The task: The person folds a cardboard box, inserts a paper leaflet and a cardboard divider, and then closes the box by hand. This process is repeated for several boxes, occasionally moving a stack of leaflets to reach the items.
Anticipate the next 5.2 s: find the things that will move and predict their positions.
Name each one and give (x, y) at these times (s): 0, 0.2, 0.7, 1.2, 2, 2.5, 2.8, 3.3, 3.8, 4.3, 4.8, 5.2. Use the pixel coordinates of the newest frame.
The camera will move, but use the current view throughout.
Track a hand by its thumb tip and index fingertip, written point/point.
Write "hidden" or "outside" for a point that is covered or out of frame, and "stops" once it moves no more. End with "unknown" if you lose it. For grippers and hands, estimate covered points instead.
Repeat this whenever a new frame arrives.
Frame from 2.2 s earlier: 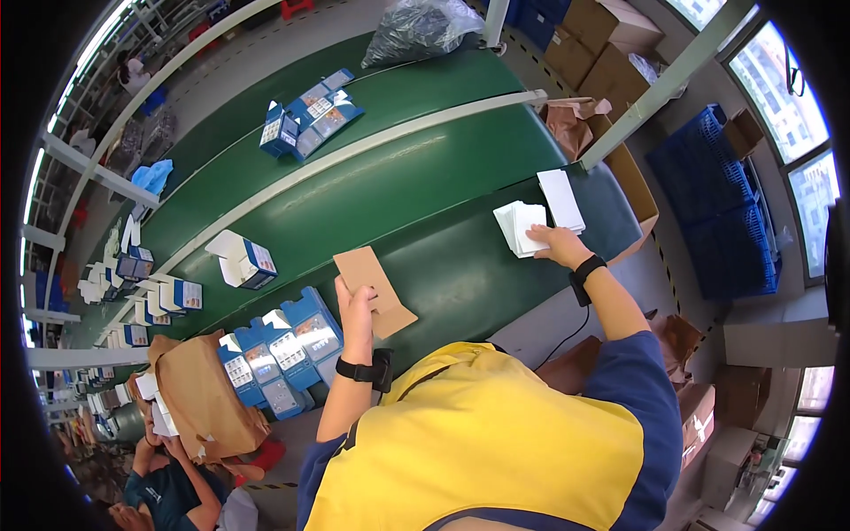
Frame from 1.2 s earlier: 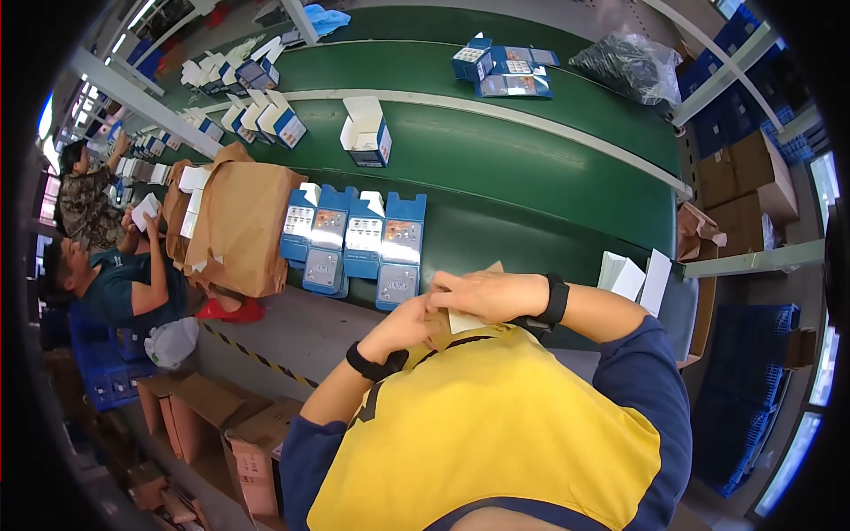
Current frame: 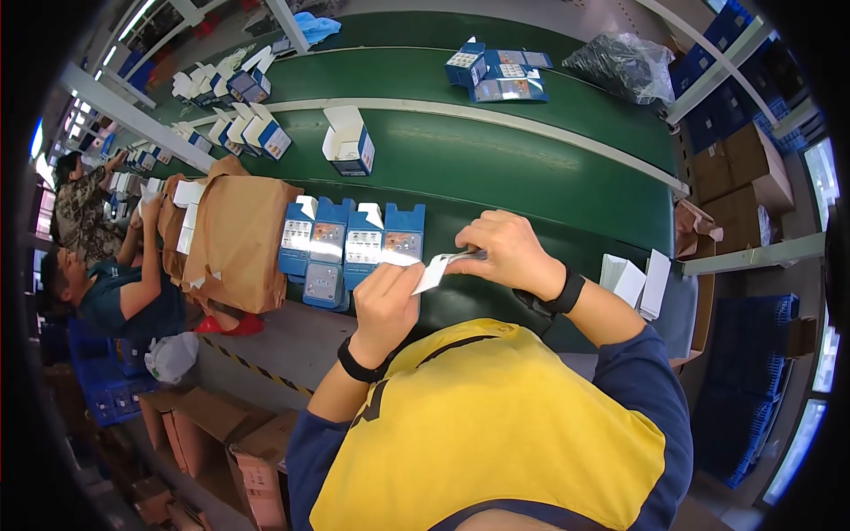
white paper leaflet: (436, 272) (426, 275) (401, 329) (316, 251) (264, 136) (258, 107) (284, 119) (290, 126) (296, 125) (289, 128) stops
blue and white product box: (268, 137) (268, 137) (268, 137) (268, 137) (274, 131) (323, 136) (332, 142) (327, 142) (331, 146) (330, 147) (330, 148) (326, 134)
left hand: (412, 281)/(418, 269) (404, 283)/(412, 270) (370, 329)/(372, 332) (300, 253)/(292, 246) (256, 166)/(247, 159) (307, 137)/(313, 139) (321, 139)/(326, 136) (282, 142)/(283, 140) (286, 147)/(290, 149) (287, 150)/(291, 150) (284, 149)/(287, 147) (284, 144)/(284, 143)
right hand: (455, 259)/(457, 238) (444, 253)/(442, 239) (410, 322)/(394, 302) (333, 235)/(320, 216) (269, 144)/(263, 127) (265, 110)/(255, 97) (294, 120)/(282, 111) (301, 132)/(290, 119) (309, 133)/(295, 120) (302, 131)/(288, 122) (304, 132)/(294, 123) (286, 144)/(286, 140)

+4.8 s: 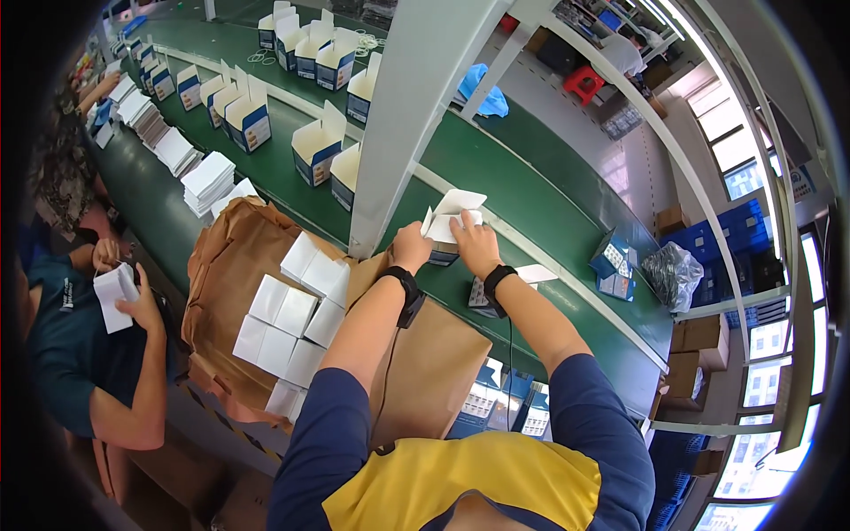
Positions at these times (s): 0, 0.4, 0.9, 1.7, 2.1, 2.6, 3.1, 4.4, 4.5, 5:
white paper leaflet: (446, 226) (447, 221) (431, 233) (413, 226) hidden hidden hidden hidden hidden hidden
blue and white product box: (442, 247) (448, 229) (435, 239) (427, 224) (427, 214) (412, 213) (416, 194) hidden hidden (430, 181)
left hand: (422, 239)/(422, 236) (427, 235)/(423, 231) (415, 237)/(413, 233) (403, 232)/(401, 231) (399, 227)/(398, 227) (391, 221)/(388, 212) (407, 224)/(403, 198) (408, 243)/(402, 208) (406, 243)/(399, 208) (410, 245)/(397, 203)
right hand: (461, 239)/(455, 221) (436, 242)/(436, 234) (437, 239)/(423, 225) (418, 229)/(420, 226) (406, 234)/(405, 233) (465, 251)/(454, 231) (545, 379)/(543, 365) (384, 198)/(389, 198) (383, 196)/(388, 197) (377, 190)/(381, 192)

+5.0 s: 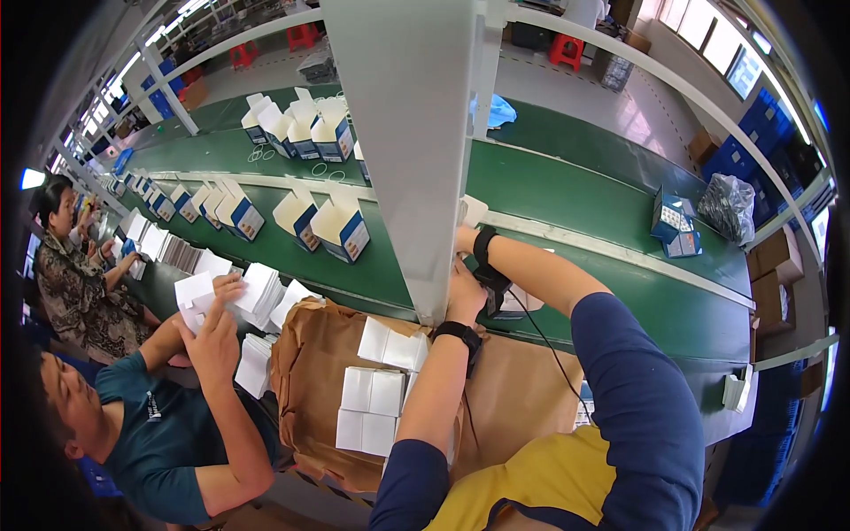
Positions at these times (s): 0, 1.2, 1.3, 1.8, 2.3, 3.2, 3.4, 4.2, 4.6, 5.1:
blue and white product box: (470, 214) (664, 341) stops
blue and white product box: hidden (665, 419) (673, 420) (755, 408) (780, 397) (796, 403) (804, 407) (797, 413) (776, 409) (697, 318)
left hand: (474, 285)/(447, 249) (628, 429)/(618, 412) (632, 425)/(618, 405) (716, 389)/(704, 384) (727, 432)/(723, 392) (715, 440)/(735, 412) (719, 446)/(739, 409) (726, 440)/(748, 398) (708, 426)/(744, 414) (609, 431)/(619, 395)
right hand: (423, 241)/(428, 240) (639, 426)/(648, 400) (647, 424)/(652, 395) (717, 422)/(714, 411) (726, 426)/(740, 368) (748, 405)/(745, 374) (739, 428)/(751, 405) (761, 398)/(748, 369) (729, 381)/(700, 378) (660, 336)/(682, 307)

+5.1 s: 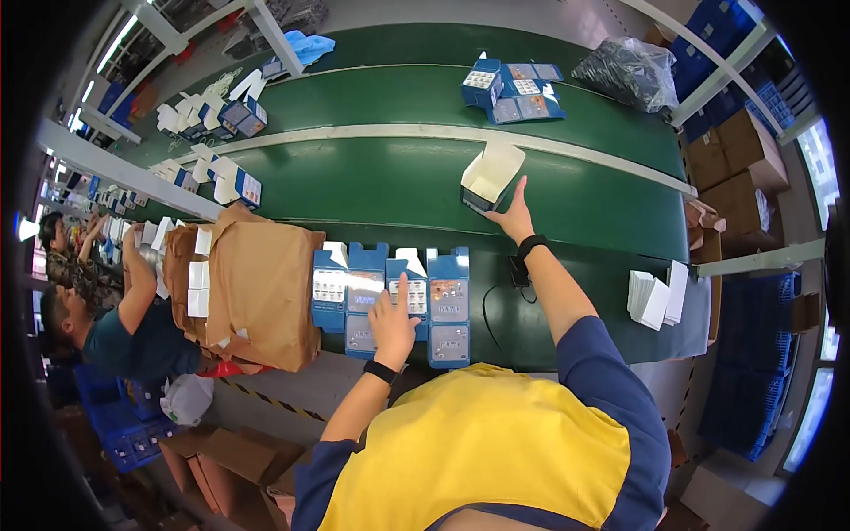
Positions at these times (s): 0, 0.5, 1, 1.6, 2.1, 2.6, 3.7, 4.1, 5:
blue and white product box: (491, 179) (452, 190) stops
blue and white product box: (429, 300) (437, 291) (533, 336) (550, 377) (527, 396) (520, 386) (521, 177) (501, 201) (501, 201)
blue and white product box: hidden (423, 301) (423, 301) (423, 301) (423, 301) (423, 301) (447, 295) (446, 295) (498, 306)
left hand: (411, 321)/(397, 276) (410, 283)/(378, 262) (496, 352)/(512, 299) (484, 337)/(488, 294) (493, 359)/(497, 306) (483, 364)/(484, 302) (430, 291)/(411, 245) (426, 294)/(408, 272) (478, 329)/(461, 250)
right hand: (489, 213)/(524, 177) (467, 315)/(479, 279) (502, 315)/(555, 234) (513, 332)/(538, 243) (508, 342)/(509, 295) (488, 325)/(486, 278) (492, 207)/(532, 164) (476, 285)/(486, 279) (503, 351)/(560, 237)

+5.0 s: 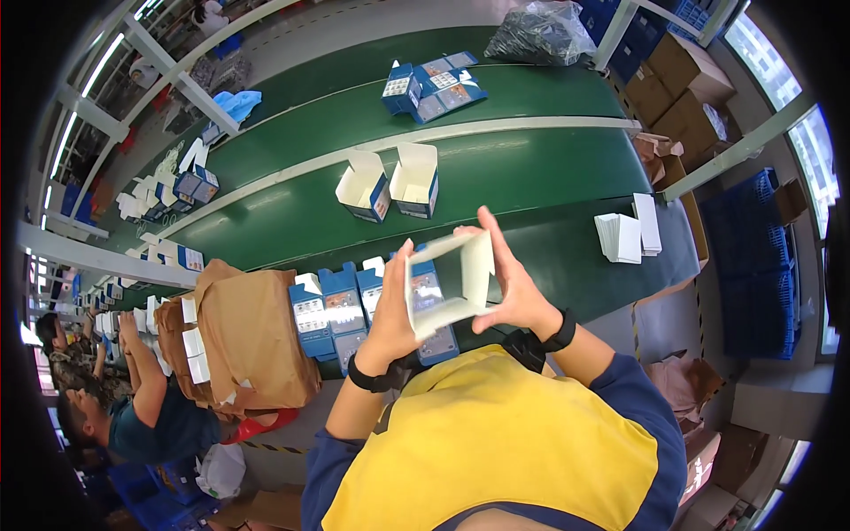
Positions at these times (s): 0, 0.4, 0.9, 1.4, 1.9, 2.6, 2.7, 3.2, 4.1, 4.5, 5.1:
blue and white product box: (449, 283) (459, 285) (450, 294) (441, 312) (437, 302) (382, 173) (372, 171) (350, 179) stops
blue and white product box: (385, 295) (385, 295) (385, 295) (385, 295) (385, 295) (385, 295) (385, 295) (377, 293) (444, 274) (351, 289) (340, 387)
left hand: (448, 315)/(407, 245) (465, 323)/(425, 264) (472, 331)/(447, 279) (461, 341)/(437, 289) (486, 319)/(431, 258) (411, 330)/(375, 296) (413, 335)/(378, 301) (404, 313)/(365, 291) (447, 278)/(442, 270) (390, 250)/(371, 228) (392, 273)/(398, 261)
right hand: (471, 325)/(496, 203) (460, 304)/(463, 214) (467, 285)/(450, 228) (445, 300)/(427, 258) (502, 243)/(464, 206) (418, 210)/(440, 154) (409, 206)/(429, 150) (437, 296)/(441, 290) (462, 280)/(467, 273) (450, 302)/(432, 280) (433, 329)/(438, 271)

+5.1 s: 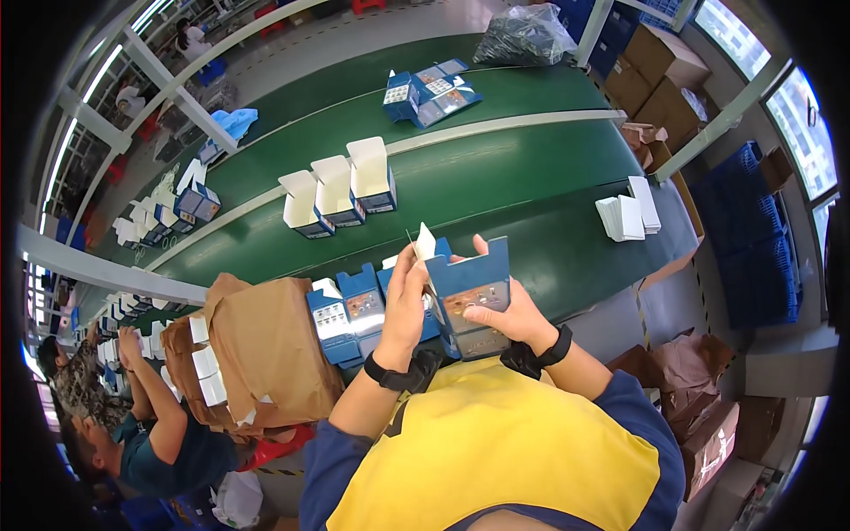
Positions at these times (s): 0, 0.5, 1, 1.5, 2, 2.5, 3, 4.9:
blue and white product box: (465, 295) (506, 259) (530, 228) (522, 225) (507, 234) (496, 239) (498, 246) (408, 163)
blue and white product box: (412, 303) (412, 303) (412, 303) (412, 303) (412, 303) (412, 303) (412, 303) (484, 270)
left hand: (419, 260)/(422, 249) (467, 263)/(473, 241) (473, 282)/(448, 218) (507, 302)/(489, 252) (492, 315)/(470, 259) (499, 313)/(460, 243) (479, 283)/(489, 246) (464, 290)/(423, 226)
right hand: (465, 312)/(463, 256) (476, 266)/(505, 193) (553, 305)/(509, 186) (515, 241)/(486, 198) (486, 263)/(467, 221) (482, 257)/(454, 216) (495, 208)/(471, 222) (532, 311)/(478, 199)

